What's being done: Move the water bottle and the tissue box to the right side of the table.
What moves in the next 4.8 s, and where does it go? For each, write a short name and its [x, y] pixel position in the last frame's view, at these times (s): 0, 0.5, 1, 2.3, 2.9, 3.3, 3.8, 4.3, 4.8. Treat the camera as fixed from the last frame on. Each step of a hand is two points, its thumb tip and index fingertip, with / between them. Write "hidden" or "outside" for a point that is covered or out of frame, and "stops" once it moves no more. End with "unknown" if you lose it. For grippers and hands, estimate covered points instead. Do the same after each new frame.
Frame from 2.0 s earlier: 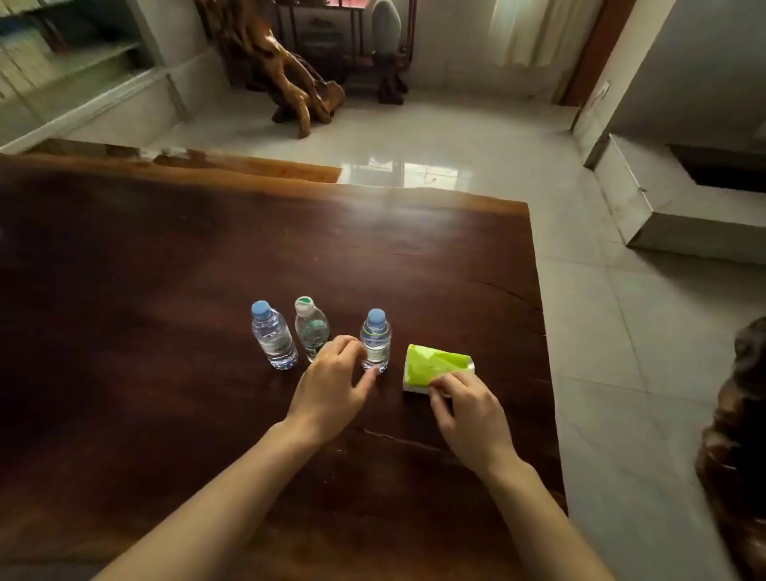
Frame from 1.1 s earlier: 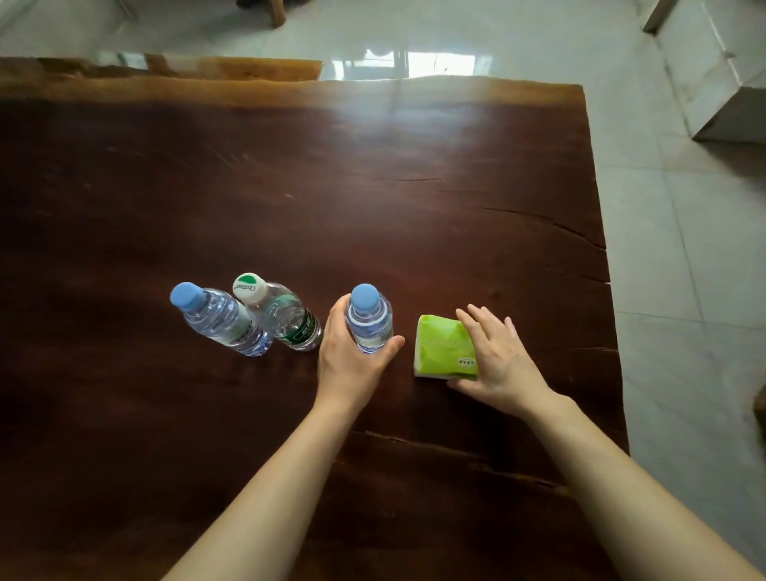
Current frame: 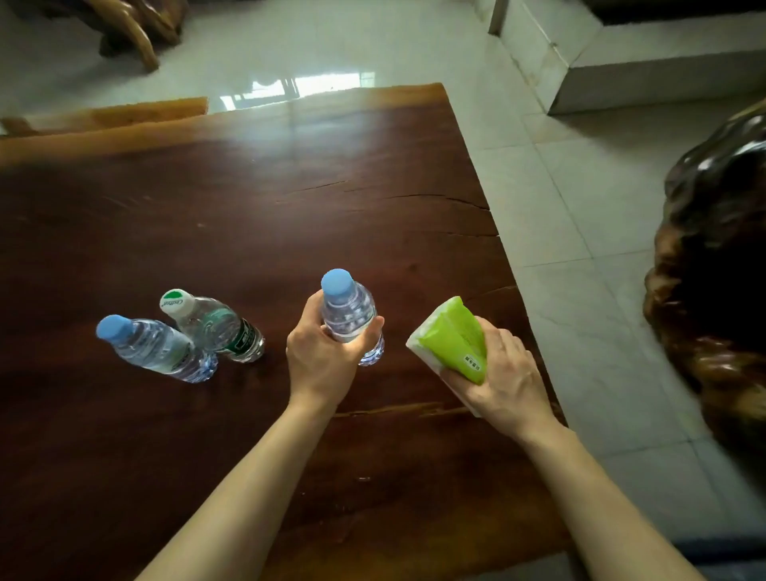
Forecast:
blue-capped water bottle: [351, 315] [480, 327] [553, 341] [537, 362] stops
blue-capped water bottle: [159, 349] [159, 349] [159, 349] [159, 349] [159, 349] [159, 349] [156, 347] [208, 298] [374, 260]
green-label water bottle with white cap: [214, 326] [214, 326] [214, 326] [214, 326] [214, 326] [214, 326] [216, 323] [289, 297] [463, 286]
green tissue pack: [452, 346] [555, 442] [562, 449] [559, 460] stops
left hand: [381, 319]/[343, 296] [515, 350]/[483, 305] [586, 369]/[557, 322] [416, 384]/[393, 351] [192, 442]/[171, 424] [176, 397]/[115, 373] [184, 353]/[143, 332] [232, 313]/[201, 286] [391, 277]/[371, 247]
right hand: [441, 369]/[477, 317] [532, 462]/[595, 427] [541, 465]/[584, 453] [471, 432]/[491, 394] [279, 394]/[274, 366] [220, 376]/[233, 306] [196, 353]/[219, 300] [259, 319]/[293, 283] [430, 292]/[474, 275]

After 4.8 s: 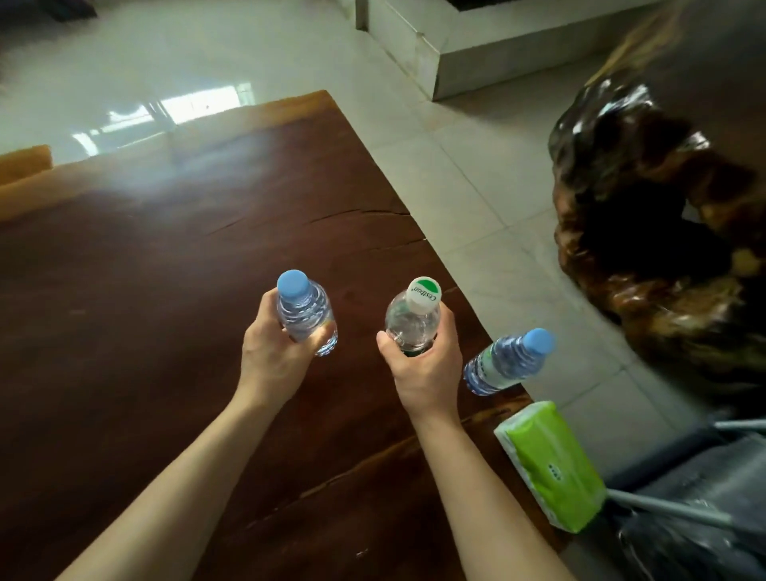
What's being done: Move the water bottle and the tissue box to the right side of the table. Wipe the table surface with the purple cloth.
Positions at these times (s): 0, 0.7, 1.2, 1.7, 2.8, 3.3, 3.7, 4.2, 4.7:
blue-capped water bottle: [306, 311] [405, 250] [418, 252] stops
green-label water bottle with white cap: [413, 316] [457, 301] [451, 308] stops
left hand: [332, 326]/[299, 297] [424, 267]/[403, 236] [437, 272]/[415, 236] [371, 314]/[344, 289] outside outside outside outside unknown
right hand: [379, 333]/[421, 301] [427, 302]/[475, 290] [420, 308]/[471, 297] [409, 340]/[473, 322] outside outside unknown

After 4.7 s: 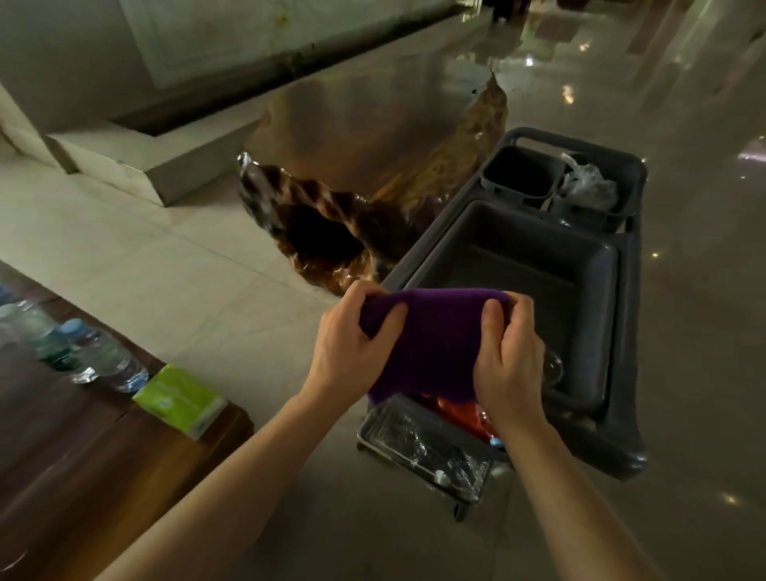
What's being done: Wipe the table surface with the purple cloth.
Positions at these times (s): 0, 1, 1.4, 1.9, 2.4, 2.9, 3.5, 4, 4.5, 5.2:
purple cloth: [436, 343] [107, 547] [91, 576] [88, 546] [76, 558] [52, 579] [61, 566] [9, 547] outside [72, 513]
left hand: [399, 304]/[396, 294] outside outside outside outside outside outside outside outside outside
right hand: [488, 304]/[478, 308] [73, 477]/[80, 486] [62, 548]/[71, 501] [94, 517]/[87, 505] [66, 546]/[83, 503] outside/[33, 556] outside/[43, 562] outside outside [42, 529]/[58, 496]

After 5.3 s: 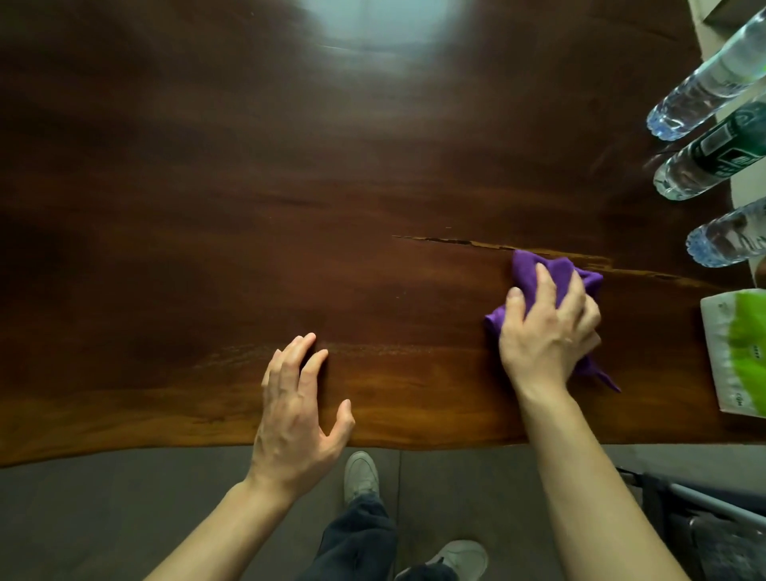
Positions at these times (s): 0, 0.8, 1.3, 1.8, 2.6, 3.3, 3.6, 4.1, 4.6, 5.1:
purple cloth: [548, 309] [402, 378] [519, 273] [568, 196] [501, 185] [401, 187] [371, 204] [453, 309] [461, 354] [455, 367]
left hand: [348, 400]/[325, 353] [345, 405]/[328, 355] [341, 275]/[319, 236] [357, 234]/[322, 191] [357, 234]/[320, 189] [350, 251]/[327, 202] [333, 257]/[312, 213] [348, 340]/[331, 294] [373, 406]/[352, 341] [471, 369]/[456, 318]
right hand: [518, 293]/[544, 274] [387, 417]/[380, 369] [515, 267]/[532, 230] [543, 179]/[571, 159] [484, 184]/[497, 158] [379, 184]/[391, 156] [364, 201]/[361, 171] [437, 326]/[449, 281] [447, 381]/[479, 328] [599, 354]/[606, 325]

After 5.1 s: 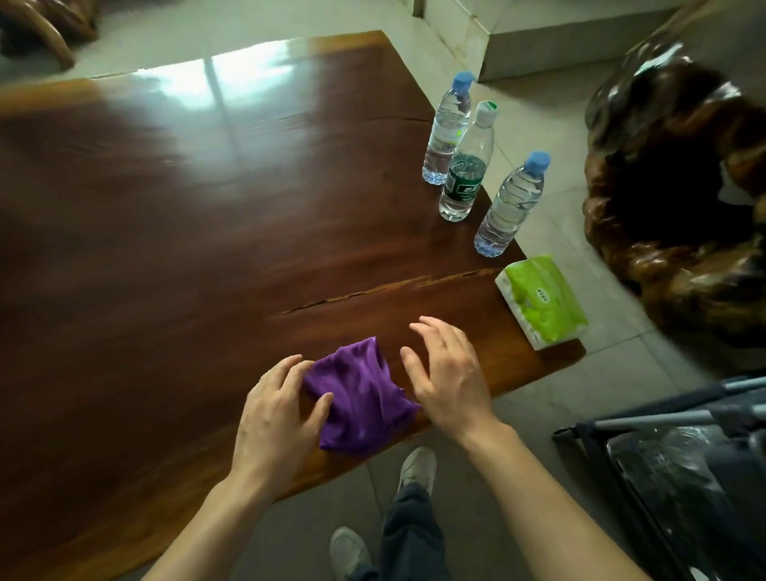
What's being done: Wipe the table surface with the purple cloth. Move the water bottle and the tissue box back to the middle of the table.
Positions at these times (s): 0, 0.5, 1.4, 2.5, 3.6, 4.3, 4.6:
blue-capped water bottle: [511, 206] [511, 206] [510, 202] [291, 202] stops
green tissue pack: [542, 301] [542, 301] [525, 296] [404, 226] [379, 212] [386, 210] [386, 210]
left hand: [332, 395]/[313, 363] [456, 304]/[437, 272] [526, 219]/[507, 197] [319, 210]/[286, 198] [303, 245]/[260, 223] [398, 190]/[382, 175] [438, 157]/[415, 139]
right hand: [407, 348]/[412, 325] [542, 298]/[578, 276] [512, 299]/[565, 264] [411, 244]/[400, 184] [380, 226]/[371, 171] [498, 190]/[497, 192] [494, 202]/[515, 174]

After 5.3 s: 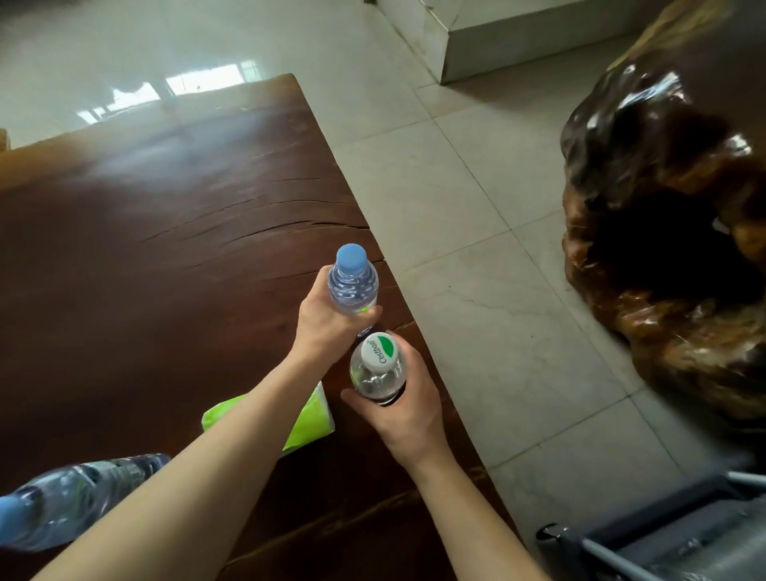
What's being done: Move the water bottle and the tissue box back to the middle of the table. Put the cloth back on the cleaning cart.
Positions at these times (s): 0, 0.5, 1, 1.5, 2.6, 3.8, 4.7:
blue-capped water bottle: [353, 287] [285, 309] outside outside outside outside outside
green-label water bottle with white cap: [378, 369] [417, 338] [243, 538] outside outside outside outside
left hand: [379, 309]/[356, 281] [332, 319]/[294, 297] outside outside outside outside outside
right hand: [343, 394]/[384, 336] [371, 360]/[412, 315] [180, 566]/[255, 450] outside outside outside outside

